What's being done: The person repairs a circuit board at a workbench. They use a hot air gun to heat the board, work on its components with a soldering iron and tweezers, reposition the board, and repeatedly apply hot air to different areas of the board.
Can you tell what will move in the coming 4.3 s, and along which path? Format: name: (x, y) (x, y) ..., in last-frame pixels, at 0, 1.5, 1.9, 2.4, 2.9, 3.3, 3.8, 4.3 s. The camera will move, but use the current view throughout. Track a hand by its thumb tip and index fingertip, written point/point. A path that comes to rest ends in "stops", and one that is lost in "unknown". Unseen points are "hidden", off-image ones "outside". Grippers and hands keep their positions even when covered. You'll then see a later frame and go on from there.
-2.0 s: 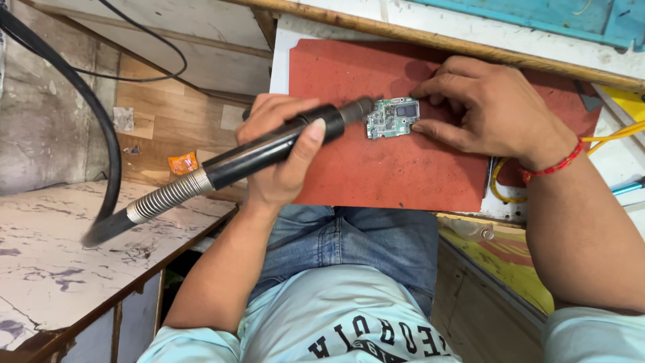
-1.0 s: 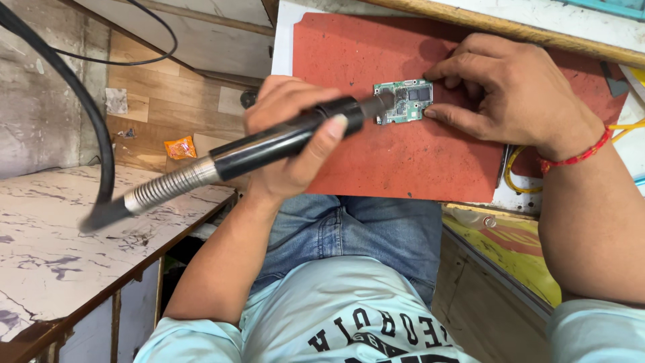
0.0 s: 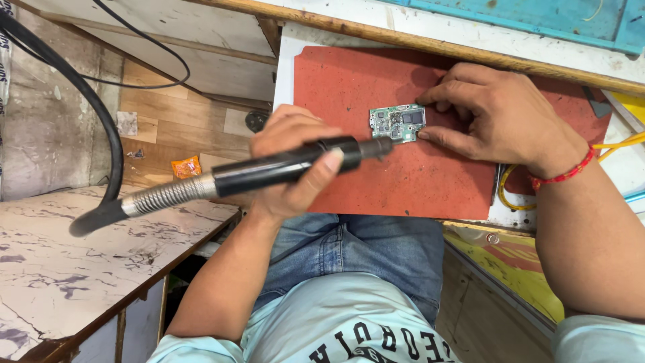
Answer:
black hot air gun: (274, 169) (282, 160) (295, 172) (294, 169) (290, 166) (288, 173) (267, 165) (274, 170)
left hand: (334, 149)/(331, 127) (354, 154)/(345, 117) (355, 158)/(347, 123) (354, 154)/(344, 118) (357, 153)/(348, 119) (352, 156)/(347, 126) (338, 147)/(331, 124) (336, 147)/(331, 124)

